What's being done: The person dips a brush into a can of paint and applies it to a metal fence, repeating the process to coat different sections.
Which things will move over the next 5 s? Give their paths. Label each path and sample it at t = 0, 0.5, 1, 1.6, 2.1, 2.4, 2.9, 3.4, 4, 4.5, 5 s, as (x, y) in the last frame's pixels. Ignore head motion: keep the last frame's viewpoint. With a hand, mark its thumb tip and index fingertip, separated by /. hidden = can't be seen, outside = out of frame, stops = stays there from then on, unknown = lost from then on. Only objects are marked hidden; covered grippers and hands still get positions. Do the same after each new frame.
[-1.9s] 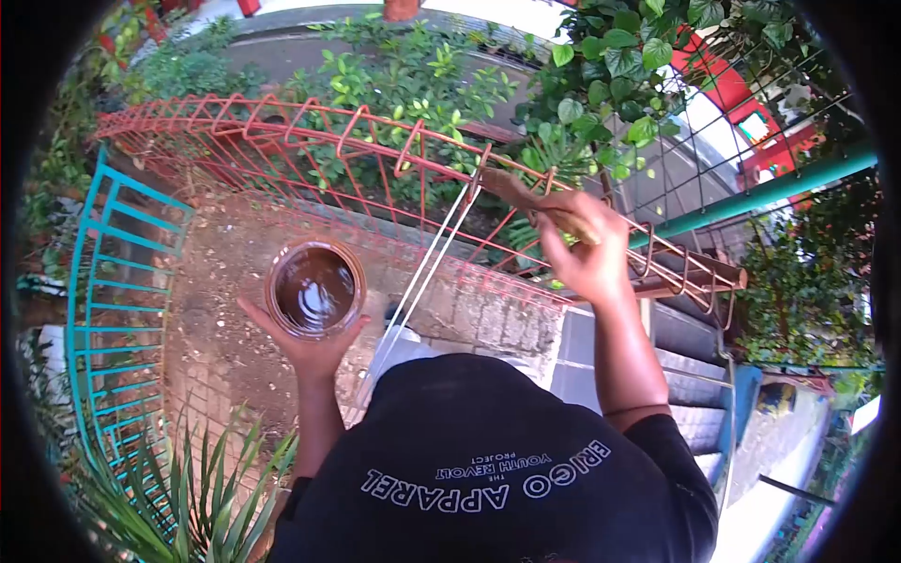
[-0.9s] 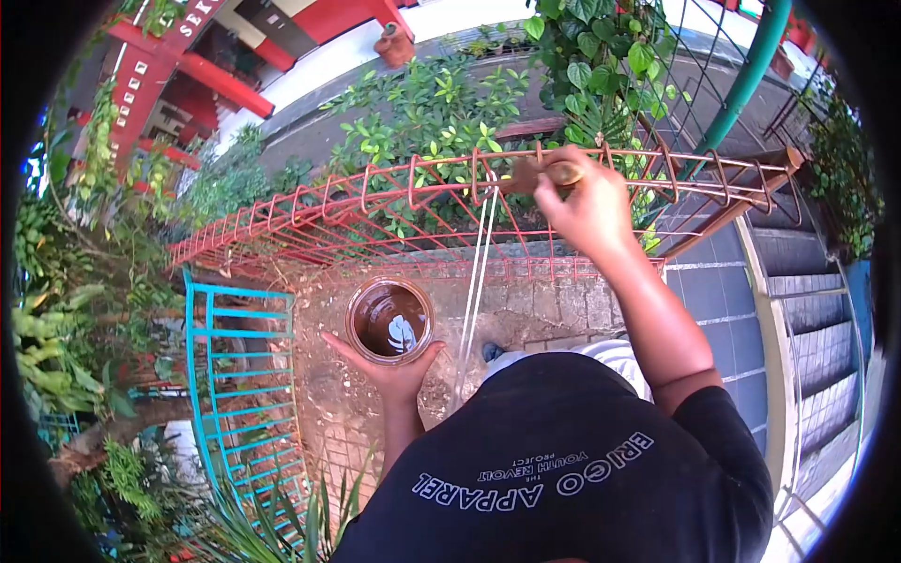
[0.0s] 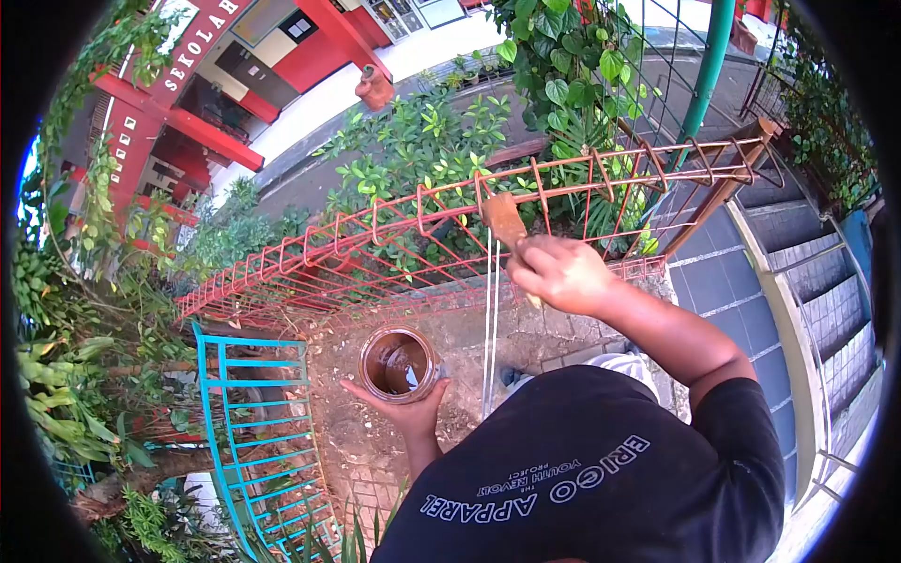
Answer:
open can of brown paint: (397, 365) (401, 356) (402, 358) (407, 362) (424, 361) (425, 362) (434, 359) (437, 359) (447, 349) (448, 340) (462, 340)
wooden-handled paintbrush: (512, 239) (541, 227) (533, 166) (558, 239) (543, 216) (572, 234) (577, 221) (562, 199) (581, 206) (586, 222) (607, 215)
left hand: (446, 377)/(340, 383) (451, 371)/(339, 368) (449, 375)/(339, 375) (454, 380)/(345, 368) (471, 383)/(354, 362) (472, 385)/(354, 364) (479, 384)/(361, 358) (478, 385)/(359, 358) (490, 377)/(374, 343) (491, 375)/(377, 333) (502, 375)/(389, 333)
right hand: (539, 276)/(529, 267) (546, 254)/(544, 242) (537, 183)/(526, 156) (581, 249)/(584, 241) (568, 228)/(564, 227) (597, 248)/(592, 249) (606, 235)/(601, 233) (589, 212)/(581, 212) (607, 224)/(602, 222) (616, 234)/(606, 234) (634, 238)/(627, 236)

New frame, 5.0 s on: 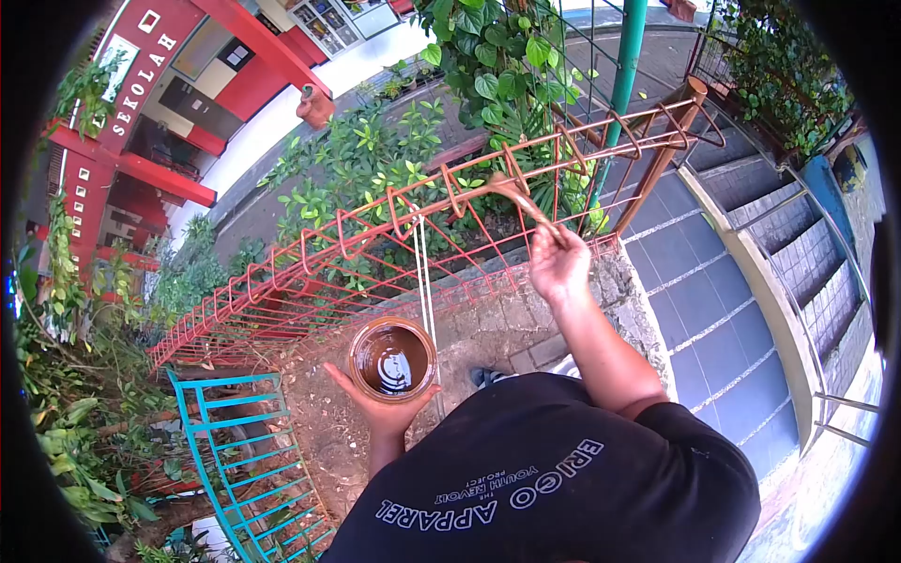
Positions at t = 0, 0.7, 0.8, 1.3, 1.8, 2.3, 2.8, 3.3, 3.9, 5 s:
open can of brown paint: (391, 359) (370, 357) (371, 357) (375, 352) (389, 330) (389, 329) (381, 330) (388, 346) (381, 339) (548, 314)
wooden-handled paintbrush: (529, 208) (488, 244) (529, 223) (589, 196) (592, 202) (525, 228) (578, 224) (536, 168) (602, 194) (679, 200)
left hand: (437, 388)/(322, 362) (414, 381)/(310, 360) (413, 380)/(311, 365) (421, 375)/(314, 360) (431, 358)/(322, 329) (433, 364)/(326, 320) (423, 359)/(318, 330) (431, 371)/(325, 351) (424, 366)/(322, 345) (612, 331)/(466, 337)
right hand: (562, 227)/(554, 226) (497, 266)/(497, 260) (538, 243)/(540, 234) (597, 209)/(602, 203) (597, 223)/(603, 216) (527, 264)/(525, 247) (583, 242)/(589, 238) (541, 175)/(545, 165) (615, 207)/(618, 203) (683, 222)/(690, 211)

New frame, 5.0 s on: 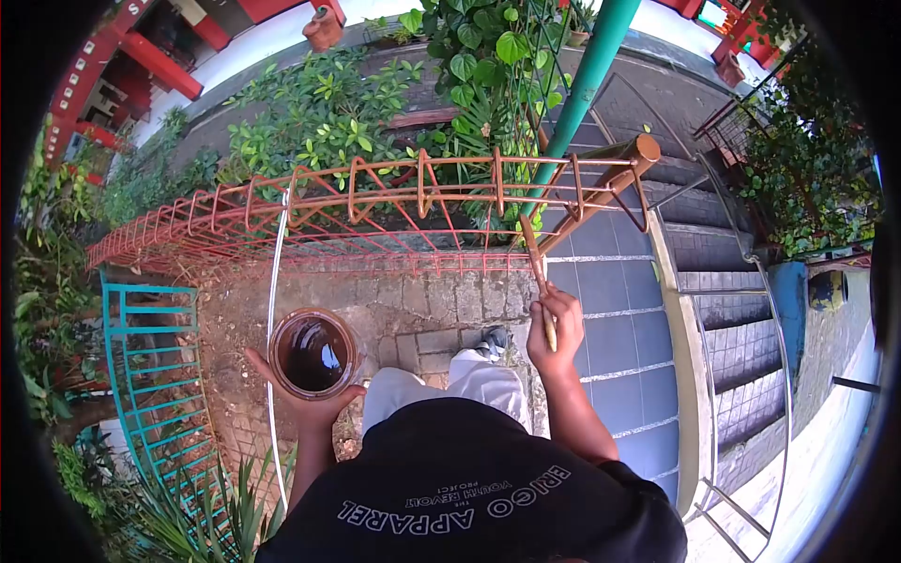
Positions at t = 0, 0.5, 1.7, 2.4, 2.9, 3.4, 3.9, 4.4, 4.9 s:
open can of brown paint: (313, 353) (291, 407) (407, 503) (365, 455) (347, 414) (463, 363) (387, 353) (357, 351) (326, 343)
wooden-handled paintbrush: (539, 277) hidden hidden hidden (461, 341) (446, 305) (394, 285) (369, 275) (565, 312)
left hand: (363, 393)/(246, 347) (336, 446)/(231, 399) (451, 539)/(336, 483) (396, 496)/(299, 422) (357, 467)/(302, 361) (456, 426)/(387, 342) (367, 398)/(325, 312) (344, 402)/(293, 295) (300, 344)/(281, 297)
right hand: (535, 303)/(543, 296) (586, 404)/(591, 403) (615, 433)/(620, 428) (600, 423)/(609, 421) (471, 350)/(478, 348) (488, 314)/(470, 315) (412, 284)/(397, 295) (381, 270)/(380, 281) (574, 318)/(588, 309)

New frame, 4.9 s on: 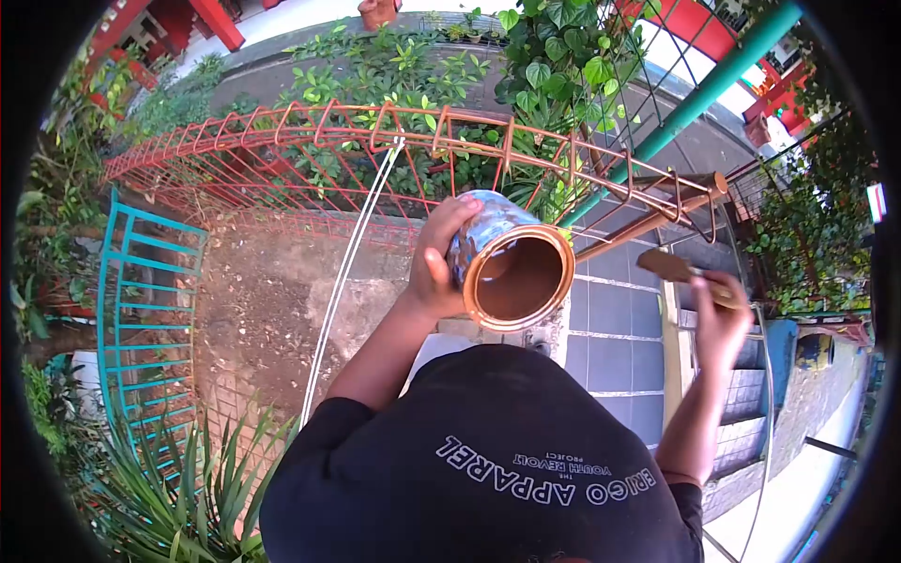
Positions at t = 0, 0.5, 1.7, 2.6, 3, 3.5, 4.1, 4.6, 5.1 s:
open can of brown paint: (510, 263) (546, 243) (514, 271) (330, 260) (278, 279) (260, 307) (237, 310) stops
wooden-handled paintbrush: (687, 276) (645, 289) (600, 266) (538, 245) (396, 113) (363, 67) (373, 74) (370, 62) (286, 114)
left hand: (471, 262)/(466, 206) (522, 265)/(498, 226) (516, 302)/(461, 251) (365, 302)/(261, 254) (311, 310)/(220, 277) (293, 331)/(208, 311) (274, 330)/(192, 320) stops
right hand: (696, 280)/(702, 276) (637, 303)/(664, 288) (638, 265)/(632, 288) (579, 267)/(570, 264) (422, 93)/(428, 97) (370, 46)/(372, 49) (375, 52)/(381, 53) (368, 33)/(374, 35) (289, 102)/(285, 100)

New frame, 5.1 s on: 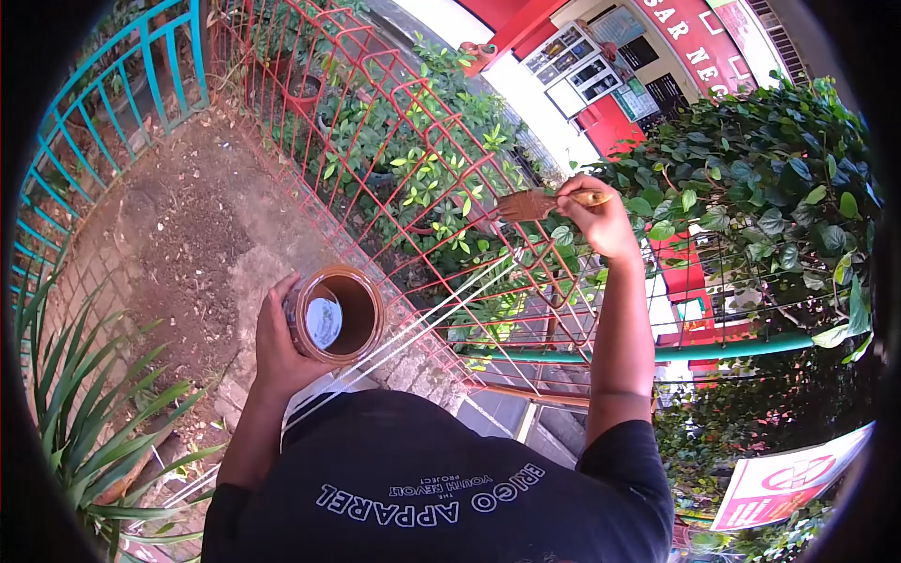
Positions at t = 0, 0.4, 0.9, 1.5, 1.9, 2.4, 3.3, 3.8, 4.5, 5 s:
open can of brown paint: (335, 314) (329, 309) (315, 296) (318, 293) (322, 292) (318, 294) (312, 295) (325, 286) (341, 286) (384, 304)
wooden-handled paintbrush: (546, 204) (544, 207) (500, 233) (469, 220) (471, 206) (477, 202) (554, 224) (561, 250) (561, 259) (573, 274)
left hand: (349, 355)/(269, 284) (343, 349)/(264, 279) (334, 338)/(246, 271) (334, 334)/(254, 265) (337, 334)/(260, 259) (330, 337)/(258, 266) (328, 334)/(247, 265) (338, 331)/(263, 255) (349, 329)/(281, 252) (390, 343)/(329, 272)
right hand: (560, 203)/(559, 198) (558, 209)/(556, 206) (511, 252)/(507, 244) (465, 248)/(463, 236) (469, 224)/(468, 208) (476, 236)/(472, 228) (569, 221)/(570, 223) (575, 248)/(579, 248) (566, 272)/(566, 265) (577, 281)/(578, 276)

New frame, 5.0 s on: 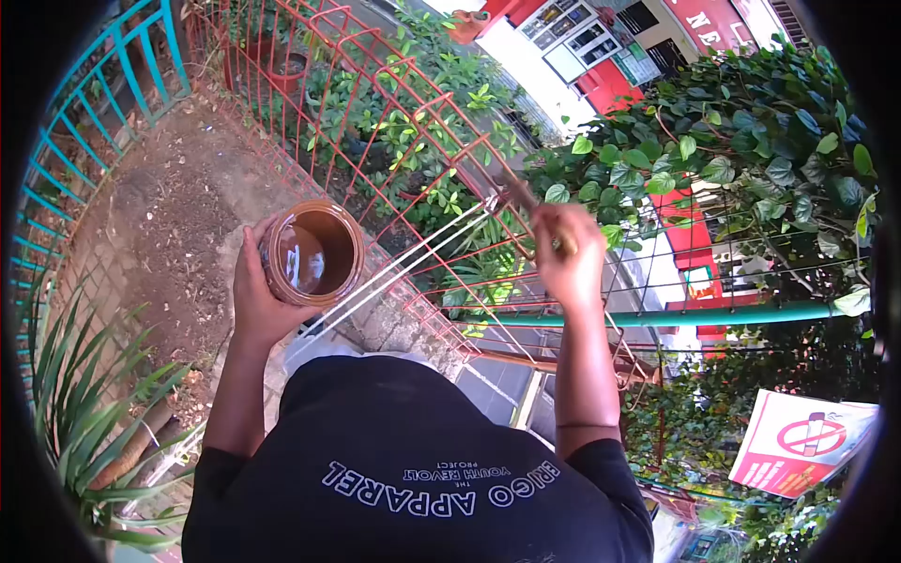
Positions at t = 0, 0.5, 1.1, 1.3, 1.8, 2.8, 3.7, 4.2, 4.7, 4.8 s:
open can of brown paint: (311, 253) (360, 316) (341, 321) (309, 286) (253, 282) (245, 260) (256, 279) (343, 288) (363, 291) (355, 288)
wooden-handled paintbrush: (535, 210) (551, 193) (473, 260) (470, 218) (488, 236) (584, 146) (607, 175) (585, 277) (567, 257) (555, 256)
left hand: (328, 299)/(244, 221) (395, 353)/(271, 318) (384, 357)/(253, 315) (341, 339)/(229, 252) (281, 337)/(179, 232) (284, 320)/(172, 222) (292, 334)/(181, 242) (349, 345)/(282, 230) (366, 351)/(307, 231) (363, 348)/(292, 228)
right hand: (541, 219)/(541, 212) (556, 201)/(553, 191) (472, 299)/(467, 281) (457, 257)/(456, 240) (466, 253)/(480, 244) (570, 150)/(576, 156) (596, 174)/(600, 178) (592, 281)/(594, 281) (567, 258)/(573, 258) (544, 264)/(555, 262)

